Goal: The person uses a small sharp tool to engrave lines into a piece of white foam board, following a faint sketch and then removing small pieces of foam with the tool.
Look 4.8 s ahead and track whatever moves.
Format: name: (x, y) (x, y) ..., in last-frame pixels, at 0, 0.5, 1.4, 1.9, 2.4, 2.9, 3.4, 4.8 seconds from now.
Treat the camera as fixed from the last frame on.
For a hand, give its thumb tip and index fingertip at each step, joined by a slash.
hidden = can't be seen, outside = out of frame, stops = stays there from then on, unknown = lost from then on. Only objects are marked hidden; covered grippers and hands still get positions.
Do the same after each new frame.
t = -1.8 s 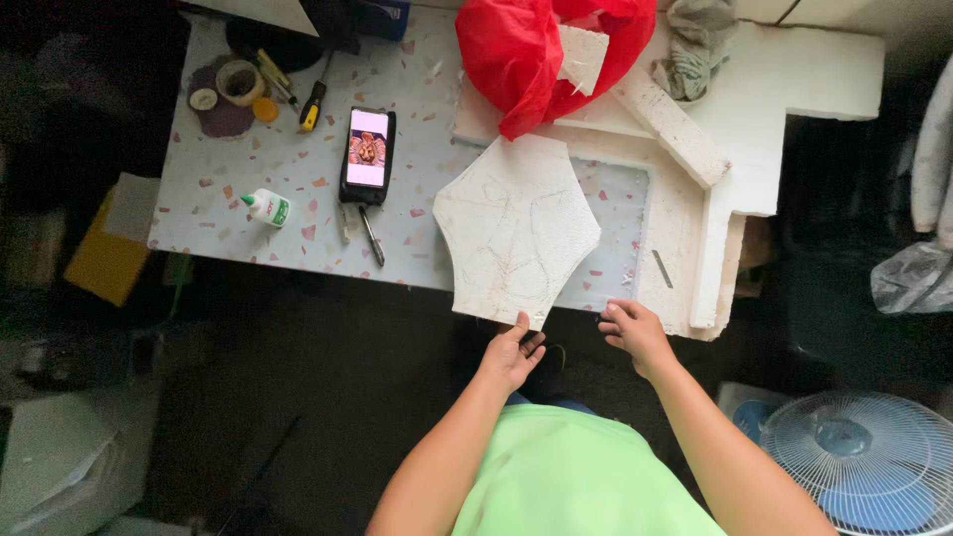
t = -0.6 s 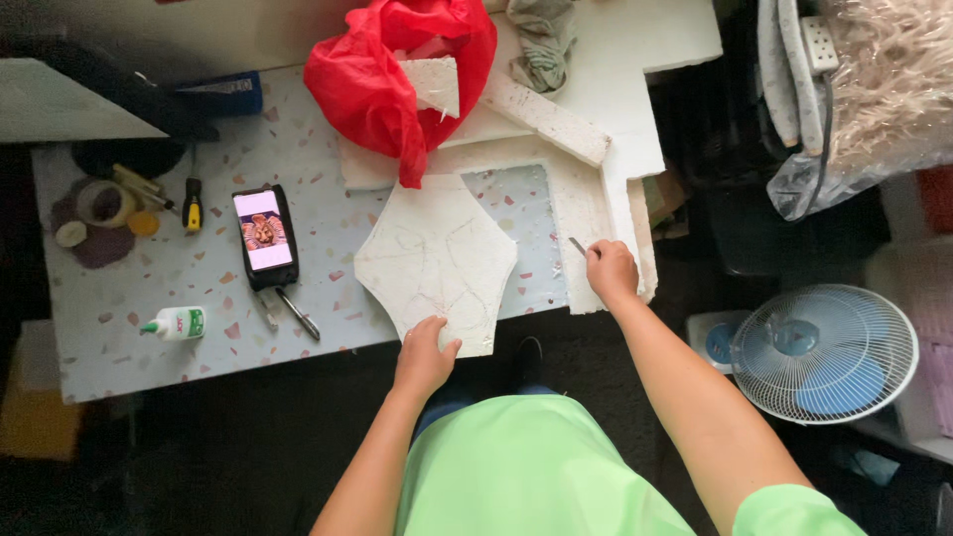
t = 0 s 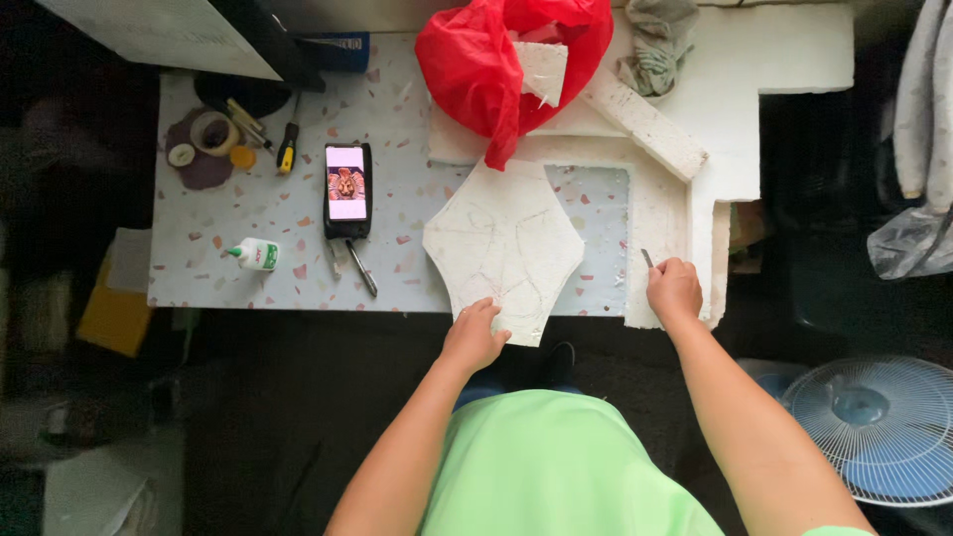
small metal cutter blade: (649, 261) (649, 262) (544, 271) (579, 278) (533, 259) (539, 273) (526, 245) (524, 253)
left hand: (506, 335)/(497, 311) (505, 335)/(496, 312) (480, 301)/(479, 269) (467, 296)/(474, 262) (462, 312)/(469, 265) stops
right hand: (652, 273)/(658, 276) (653, 276)/(660, 268) (546, 285)/(550, 277) (579, 290)/(589, 279) (540, 273)/(540, 255) (545, 285)/(545, 270) (531, 256)/(532, 241) (525, 258)/(525, 247)

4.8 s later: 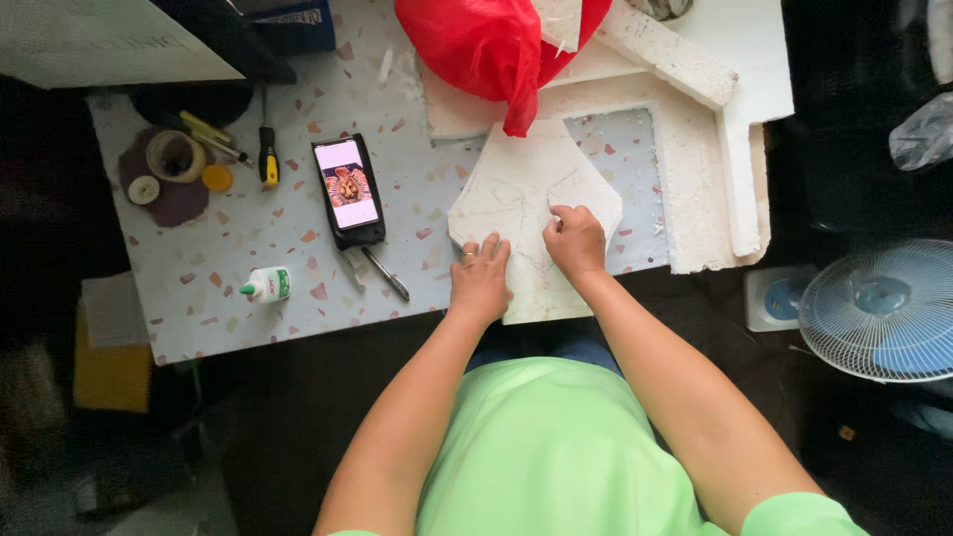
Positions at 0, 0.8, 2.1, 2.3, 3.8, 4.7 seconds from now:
small metal cutter blade: (555, 219) (560, 216) (553, 214) (554, 214) (557, 220) (605, 195)
right hand: (555, 223)/(552, 212) (562, 225)/(560, 211) (551, 218)/(550, 207) (554, 219)/(550, 208) (557, 225)/(554, 215) (607, 211)/(605, 197)

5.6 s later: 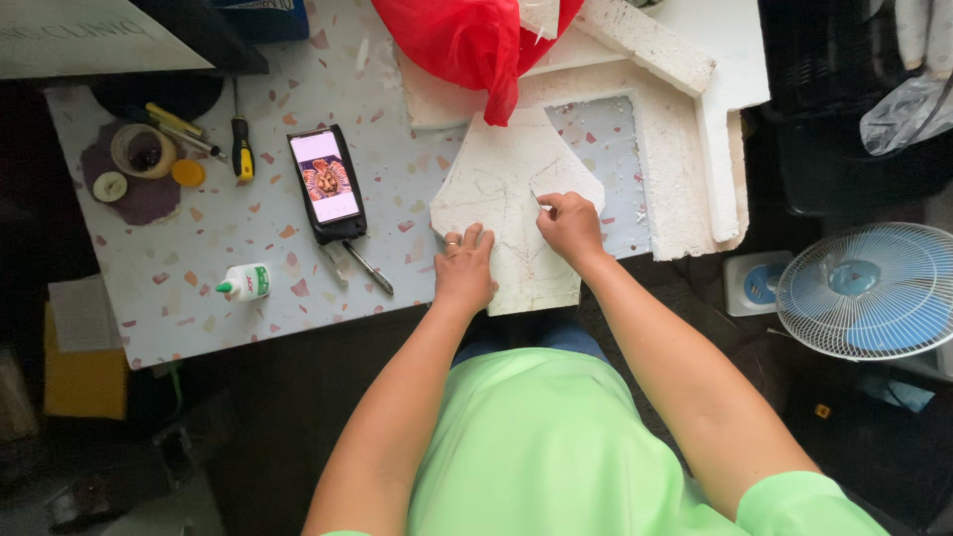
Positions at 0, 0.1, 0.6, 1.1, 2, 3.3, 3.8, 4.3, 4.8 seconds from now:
small metal cutter blade: (539, 203) (538, 202) (542, 214) (550, 231) (555, 240) stops
right hand: (545, 213)/(539, 201) (544, 212)/(538, 201) (543, 220)/(539, 211) (552, 238)/(547, 230) (561, 251)/(554, 243) (566, 254)/(558, 242) stops

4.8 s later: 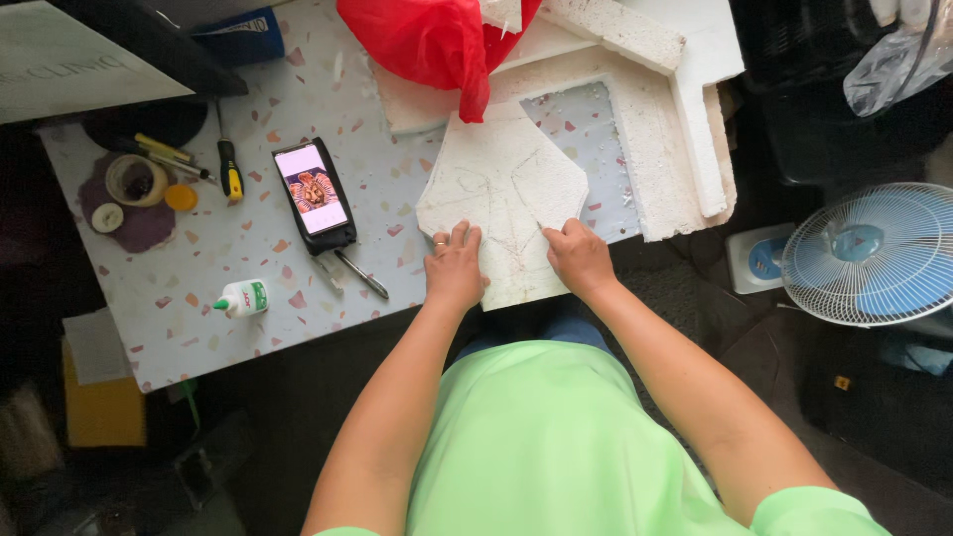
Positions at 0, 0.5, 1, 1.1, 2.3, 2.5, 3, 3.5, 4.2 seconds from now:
small metal cutter blade: (543, 231) (544, 232) (548, 235) (548, 235) (580, 239) (564, 207) (529, 184) stops
left hand: (484, 282)/(474, 233) (484, 283)/(474, 233) (484, 282)/(474, 233) (484, 282)/(474, 234) (485, 282)/(475, 233) (486, 281)/(475, 234) (518, 260)/(498, 213) stops
right hand: (556, 245)/(546, 235) (559, 248)/(548, 238) (563, 251)/(552, 240) (563, 252)/(552, 241) (595, 252)/(585, 244) (573, 218)/(566, 208) (541, 192)/(527, 182) stops

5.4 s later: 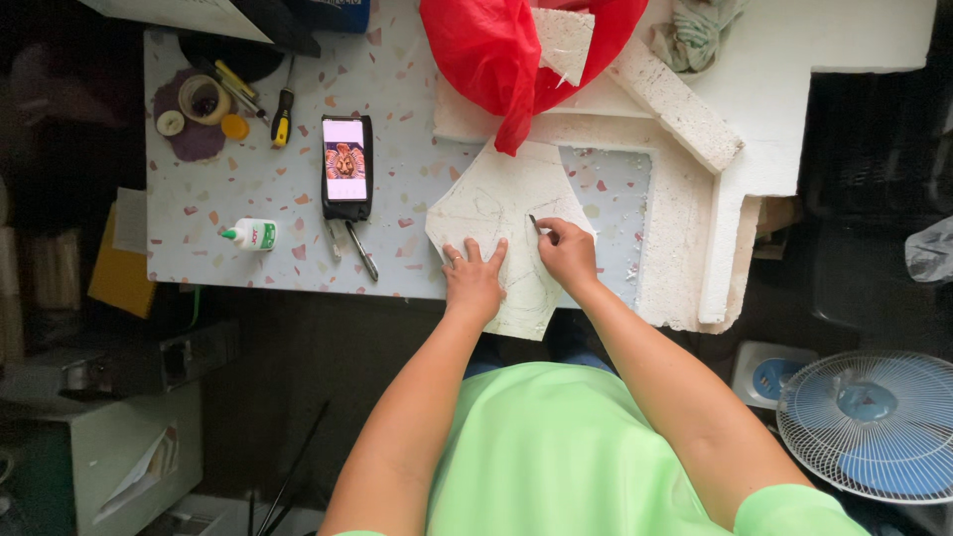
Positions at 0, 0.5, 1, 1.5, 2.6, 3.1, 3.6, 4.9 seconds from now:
small metal cutter blade: (535, 225) (534, 228) (535, 232) (538, 243) (544, 259) (550, 273) (553, 283) (567, 291)
right hand: (544, 238)/(537, 225) (542, 239)/(535, 227) (544, 242)/(536, 234) (546, 253)/(536, 240) (552, 264)/(543, 257) (558, 280)/(548, 271) (563, 294)/(553, 284) (577, 304)/(569, 292)

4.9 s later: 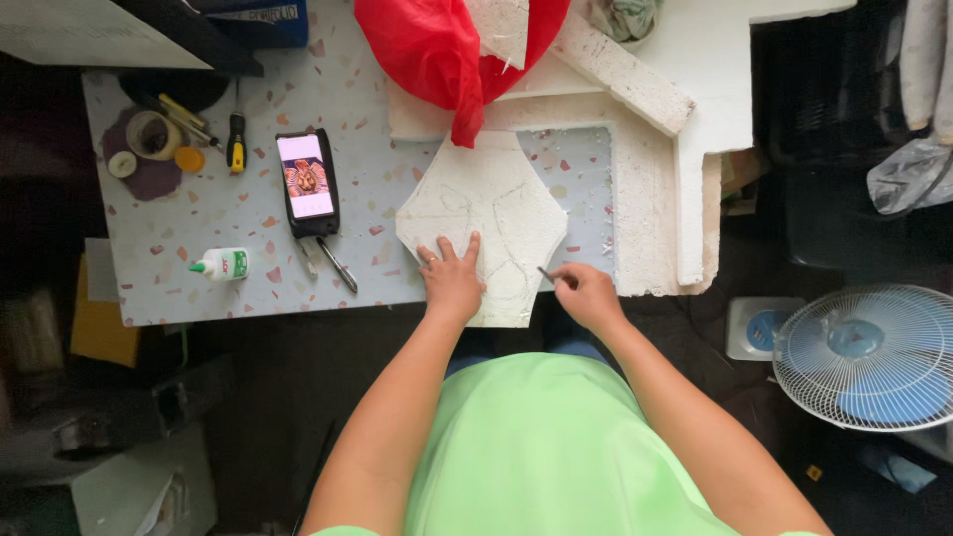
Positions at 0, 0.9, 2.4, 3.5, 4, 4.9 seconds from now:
small metal cutter blade: (545, 274) (507, 214) (520, 246) (531, 254) (540, 246) (533, 254)
left hand: (483, 285)/(473, 236) (482, 284)/(471, 234) (481, 286)/(471, 235) (481, 285)/(471, 237) (518, 274)/(493, 275) (496, 258)/(493, 268)
right hand: (556, 285)/(547, 275) (519, 223)/(508, 214) (529, 250)/(518, 245) (541, 265)/(531, 250) (549, 257)/(545, 246) (543, 263)/(537, 253)

